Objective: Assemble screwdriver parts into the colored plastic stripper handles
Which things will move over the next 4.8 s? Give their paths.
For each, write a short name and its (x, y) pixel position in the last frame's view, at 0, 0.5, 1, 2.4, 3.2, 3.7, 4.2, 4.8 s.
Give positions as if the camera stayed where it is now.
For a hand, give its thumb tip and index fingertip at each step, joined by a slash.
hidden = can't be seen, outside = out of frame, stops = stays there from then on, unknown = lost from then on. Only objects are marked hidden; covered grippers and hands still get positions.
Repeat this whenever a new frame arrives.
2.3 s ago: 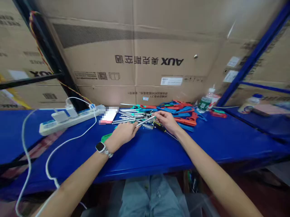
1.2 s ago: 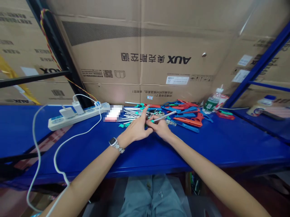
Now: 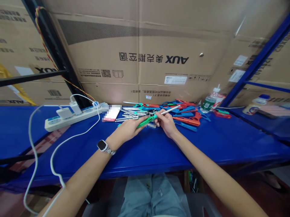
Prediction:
left hand: (145, 125)/(148, 116) (145, 125)/(145, 120) (147, 125)/(146, 123) (144, 128)/(142, 125) (147, 126)/(147, 125) (147, 126)/(146, 125) (143, 124)/(142, 123) (142, 124)/(142, 124)
right hand: (155, 113)/(158, 116) (154, 113)/(158, 117) (156, 111)/(155, 117) (147, 122)/(153, 124) (151, 119)/(156, 122) (151, 111)/(159, 118) (152, 113)/(155, 119) (150, 112)/(152, 119)

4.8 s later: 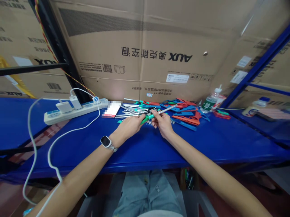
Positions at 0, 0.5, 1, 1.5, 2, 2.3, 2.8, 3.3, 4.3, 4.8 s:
green plastic handle with metal shaft: (146, 119) (147, 119) (147, 119) (146, 117) (148, 117) (148, 117) (158, 113) (145, 130) (144, 132) (140, 131)
small teal plastic collar: (151, 116) (149, 117) (151, 116) (154, 113) (154, 113) (154, 113) (158, 102) hidden hidden hidden
left hand: (142, 122)/(142, 121) (144, 121)/(143, 121) (144, 122)/(148, 117) (138, 122)/(138, 121) (139, 122)/(139, 121) (143, 123)/(143, 122) (143, 119)/(141, 122) (140, 129)/(143, 125) (141, 135)/(144, 133) (135, 134)/(138, 128)
right hand: (151, 109)/(153, 116) (148, 110)/(152, 117) (152, 112)/(152, 115) (157, 109)/(157, 111) (154, 108)/(155, 112) (152, 110)/(153, 113) (150, 117)/(152, 115) (147, 134)/(148, 130) (149, 136)/(142, 128) (151, 134)/(148, 130)

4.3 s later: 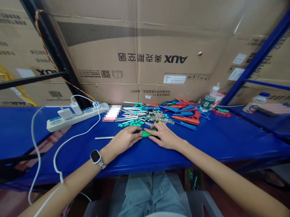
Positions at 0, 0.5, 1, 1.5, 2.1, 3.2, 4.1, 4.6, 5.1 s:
green plastic handle with metal shaft: (144, 134) (140, 134) (143, 122) (148, 127) (151, 133) (155, 133) (156, 140) (157, 140) (160, 132)
small teal plastic collar: hidden hidden hidden (144, 111) (144, 117) (147, 116) (136, 105) hidden hidden
left hand: (142, 137)/(145, 136) (136, 137)/(138, 130) (141, 123)/(144, 117) (149, 106)/(150, 114) (147, 104)/(147, 110) (149, 112)/(149, 113) (138, 97)/(138, 102) (138, 95)/(141, 98) (136, 113)/(140, 113)
right hand: (149, 137)/(143, 130) (151, 136)/(148, 132) (144, 125)/(146, 128) (145, 118)/(144, 121) (141, 115)/(143, 123) (145, 113)/(145, 121) (144, 117)/(146, 125) (144, 115)/(148, 124) (141, 112)/(147, 119)

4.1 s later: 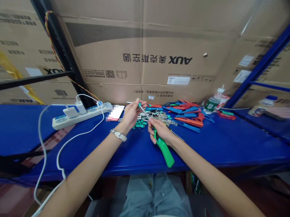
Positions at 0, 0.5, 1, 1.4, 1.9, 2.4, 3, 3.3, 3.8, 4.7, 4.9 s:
green plastic handle with metal shaft: (159, 141) (160, 141) (163, 133) (164, 134) (164, 134) (150, 136) (150, 136) (150, 134) (149, 136) (147, 135) (146, 136)
green handle cover half: hidden hidden hidden hidden hidden (154, 134) (154, 133) (151, 132) (152, 133) (150, 132) (150, 127)
left hand: (142, 97)/(142, 102) (142, 96)/(144, 98) (139, 113)/(143, 114) (138, 118)/(139, 120) (139, 128)/(142, 127) (147, 140)/(147, 135) (147, 138)/(149, 133) (147, 135)/(150, 133) (149, 140)/(148, 133) (147, 140)/(147, 127) (141, 140)/(142, 122)
right hand: (148, 117)/(150, 125) (147, 116)/(151, 125) (144, 113)/(150, 119) (141, 117)/(143, 122) (135, 137)/(137, 134) (154, 139)/(152, 133) (154, 138)/(151, 132) (153, 134)/(148, 132) (153, 138)/(151, 133) (152, 136)/(151, 132) (154, 130)/(151, 126)

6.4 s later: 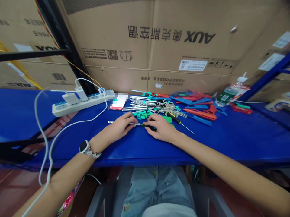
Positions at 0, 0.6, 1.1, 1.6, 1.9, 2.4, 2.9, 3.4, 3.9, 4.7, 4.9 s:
green plastic handle with metal shaft: (147, 126) (148, 126) (148, 126) (147, 126) (148, 127) (148, 126) (149, 126) (150, 128) (149, 127) (155, 129) (155, 129)
left hand: (135, 123)/(138, 125) (140, 125)/(143, 126) (139, 125)/(143, 126) (139, 125)/(142, 128) (141, 125)/(142, 129) (138, 126)/(143, 125) (140, 124)/(144, 125) (142, 125)/(145, 127) (141, 126)/(144, 127) (111, 109)/(115, 109) (112, 109)/(115, 109)
right hand: (145, 127)/(143, 126) (145, 128)/(144, 126) (145, 128)/(143, 128) (145, 128)/(143, 129) (145, 125)/(144, 127) (146, 125)/(145, 128) (147, 126)/(147, 128) (147, 129)/(144, 127) (146, 129)/(144, 130) (118, 101)/(114, 99) (117, 102)/(114, 101)

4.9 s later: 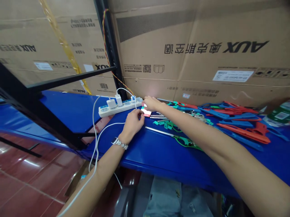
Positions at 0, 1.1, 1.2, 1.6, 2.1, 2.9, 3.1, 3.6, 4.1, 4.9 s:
green handle cover half: hidden (184, 125) (187, 127) (188, 126) (195, 141) (195, 142) (195, 141) (194, 140) (194, 142) (196, 141)
left hand: (142, 114)/(145, 115) (175, 120)/(176, 121) (177, 124)/(178, 123) (178, 128)/(181, 123) (172, 126)/(179, 125) (188, 148)/(184, 138) (190, 147)/(185, 140) (187, 146)/(183, 137) (187, 148)/(181, 138) (187, 147)/(184, 136)
right hand: (146, 108)/(143, 107) (182, 126)/(180, 122) (186, 130)/(183, 125) (188, 129)/(184, 123) (196, 147)/(190, 141) (194, 146)/(188, 139) (194, 146)/(188, 140) (193, 145)/(191, 140) (193, 146)/(189, 140) (192, 145)/(195, 142)

